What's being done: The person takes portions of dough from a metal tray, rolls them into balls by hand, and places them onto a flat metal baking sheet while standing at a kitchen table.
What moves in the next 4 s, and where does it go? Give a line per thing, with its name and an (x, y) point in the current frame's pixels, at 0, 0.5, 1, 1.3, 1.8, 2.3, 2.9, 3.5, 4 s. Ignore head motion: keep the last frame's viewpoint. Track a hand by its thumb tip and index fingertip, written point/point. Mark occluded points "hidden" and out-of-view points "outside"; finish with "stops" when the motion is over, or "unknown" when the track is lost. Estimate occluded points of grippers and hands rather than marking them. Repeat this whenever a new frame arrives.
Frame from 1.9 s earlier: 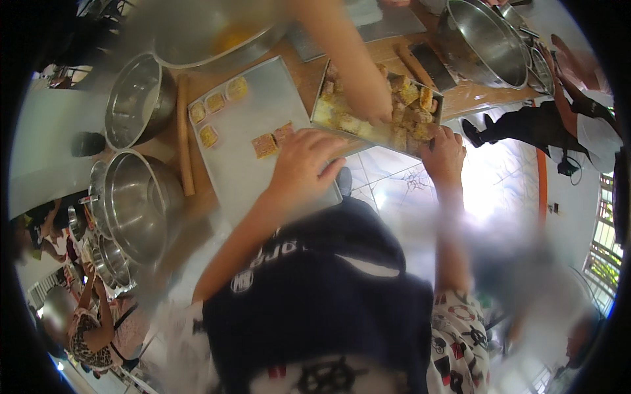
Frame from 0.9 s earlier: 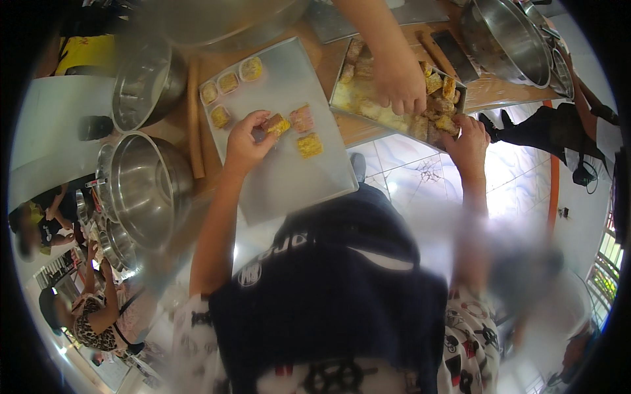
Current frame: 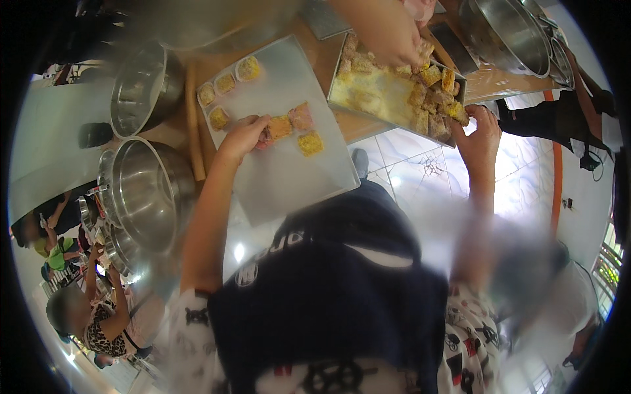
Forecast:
yellow crumb-coated dough piece: (455, 111) (357, 138) (310, 138) (287, 144) (379, 77) (392, 74) (376, 71) (309, 67) (296, 80)
left hand: (267, 117)/(272, 129) (263, 123)/(267, 130) (284, 154)/(276, 124) (285, 158)/(279, 135) (369, 96)/(365, 70) (391, 85)/(386, 64) (370, 78)/(375, 50) (313, 72)/(298, 46) (299, 85)/(289, 57)
right hand: (453, 121)/(465, 111) (351, 152)/(360, 139) (308, 144)/(310, 138) (283, 151)/(291, 152) (381, 80)/(375, 84) (394, 88)/(390, 84) (400, 100)/(398, 85) (369, 108)/(356, 88) (381, 104)/(368, 84)

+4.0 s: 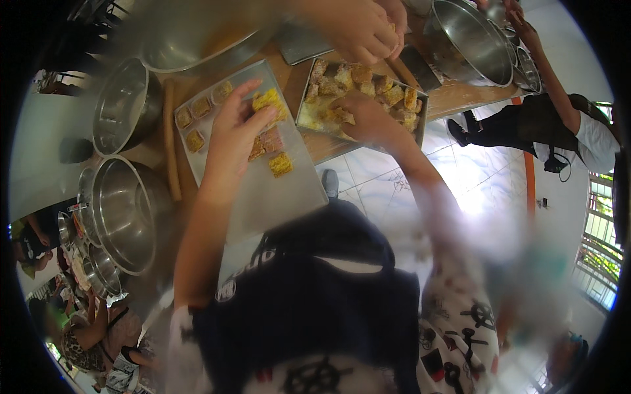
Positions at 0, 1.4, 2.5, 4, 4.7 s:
yellow crumb-coated dough piece: (269, 104) (260, 169) stops
light orange crumb-coated dough piece: (340, 115) (305, 186) (290, 185) stops
golden crumb-coated dough piece: hidden hidden (349, 125) (331, 79) (322, 109)
left hand: (272, 109)/(264, 82) (260, 184)/(240, 160) (261, 187)/(256, 163) (329, 88)/(332, 69) (313, 118)/(317, 99)
right hand: (348, 125)/(336, 107) (309, 187)/(313, 172) (341, 132)/(347, 119) (361, 117)/(363, 101) (334, 92)/(334, 83)

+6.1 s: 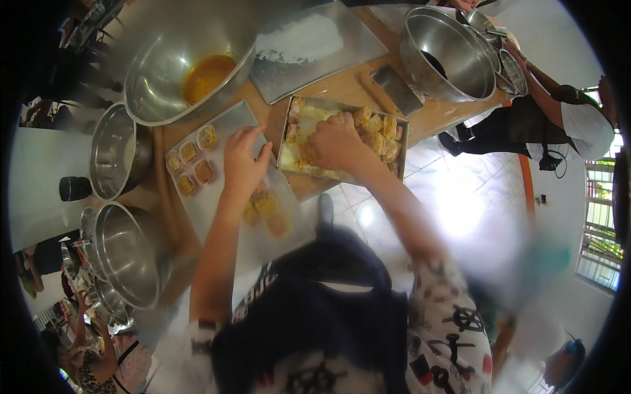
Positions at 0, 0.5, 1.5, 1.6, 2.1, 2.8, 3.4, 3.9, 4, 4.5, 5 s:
golden crumb-coated dough piece: (310, 151) (311, 155) (304, 140) (311, 136) (316, 139) stops
left hand: (267, 143)/(264, 127) (279, 145)/(275, 127) (297, 149)/(297, 120) (300, 143)/(296, 115) (307, 155)/(298, 132) (319, 159)/(304, 126) (315, 154)/(307, 130) (312, 160)/(303, 131) (307, 161)/(296, 134) (305, 157)/(292, 135) (314, 163)/(308, 146)
right hand: (320, 163)/(316, 143) (322, 161)/(316, 144) (309, 150)/(306, 135) (316, 147)/(313, 130) (325, 140)/(317, 121) (321, 136)/(313, 121) (356, 103)/(358, 89) (366, 120)/(364, 112) (364, 121)/(364, 112) (358, 126)/(356, 116) (314, 116)/(310, 110)

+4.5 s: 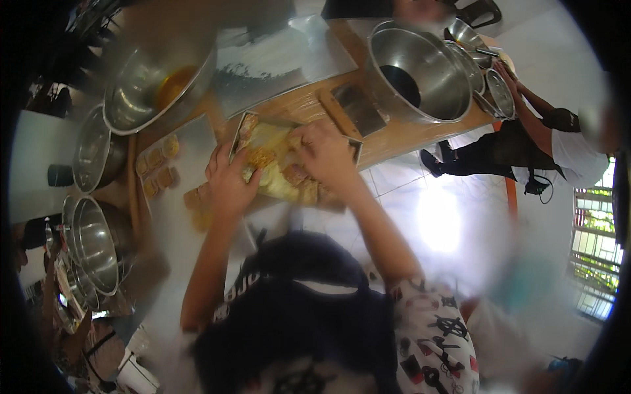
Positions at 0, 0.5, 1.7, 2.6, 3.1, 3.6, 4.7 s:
pink crumb-coated dough piece: (248, 125) (249, 126) (256, 133) (272, 141) (272, 139) (273, 136) (271, 141)
left hand: (254, 173)/(242, 151) (261, 180)/(255, 163) (259, 181)/(254, 167) (262, 175)/(254, 155) (263, 178)/(255, 163) (261, 175)/(255, 164) (259, 175)/(250, 153)
right hand: (300, 146)/(300, 136) (264, 133)/(261, 127) (281, 129)/(264, 120) (284, 143)/(280, 129) (274, 141)/(282, 128) (277, 142)/(280, 126) (281, 153)/(277, 137)

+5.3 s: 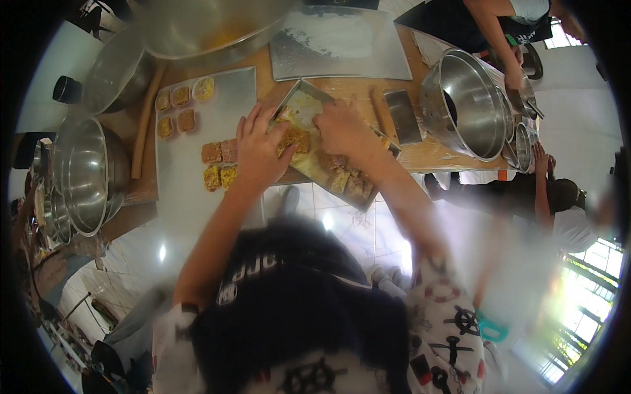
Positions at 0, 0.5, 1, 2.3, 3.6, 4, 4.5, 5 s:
golden crumb-coated dough piece: (297, 141) (297, 141) (297, 141) (297, 141) (296, 135) (306, 136) (309, 125) (307, 138)
pink crumb-coated dough piece: (310, 117) (308, 116) (298, 116) (227, 153) (196, 158) stops
left hand: (290, 147)/(288, 123) (280, 146)/(276, 124) (277, 146)/(273, 123) (188, 181)/(181, 163) (189, 161)/(189, 150) (185, 162)/(182, 148) (178, 164)/(174, 150) (186, 170)/(182, 157)
right hand: (324, 132)/(319, 125) (309, 99)/(309, 90) (306, 123)/(310, 109) (233, 161)/(238, 132) (300, 151)/(303, 131) (300, 144)/(305, 137) (306, 135)/(312, 120) (297, 140)/(309, 138)

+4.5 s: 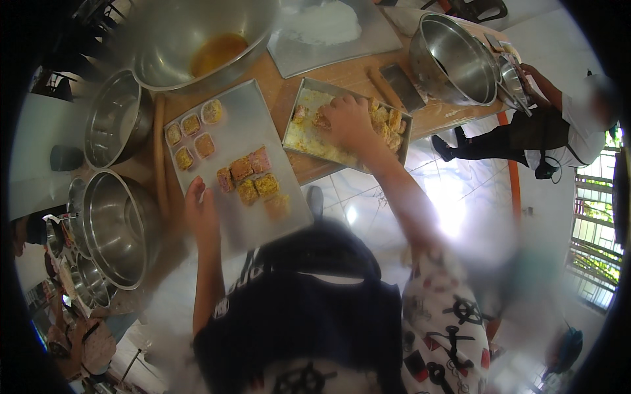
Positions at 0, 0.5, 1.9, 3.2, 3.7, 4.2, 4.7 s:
golden crumb-coated dough piece: (323, 118) (326, 131) hidden hidden hidden (331, 115) (328, 124)
left hand: (206, 190)/(198, 178) (215, 194)/(207, 183) (228, 190)/(217, 175) (229, 194)/(217, 178) (221, 201)/(211, 185) (218, 203)/(207, 187) (213, 203)/(205, 189)
right hand: (324, 128)/(325, 113) (318, 135)/(327, 131) (337, 143)/(335, 136) (330, 130)/(330, 127) (336, 135)/(345, 124) (323, 128)/(325, 110) (325, 132)/(334, 110)

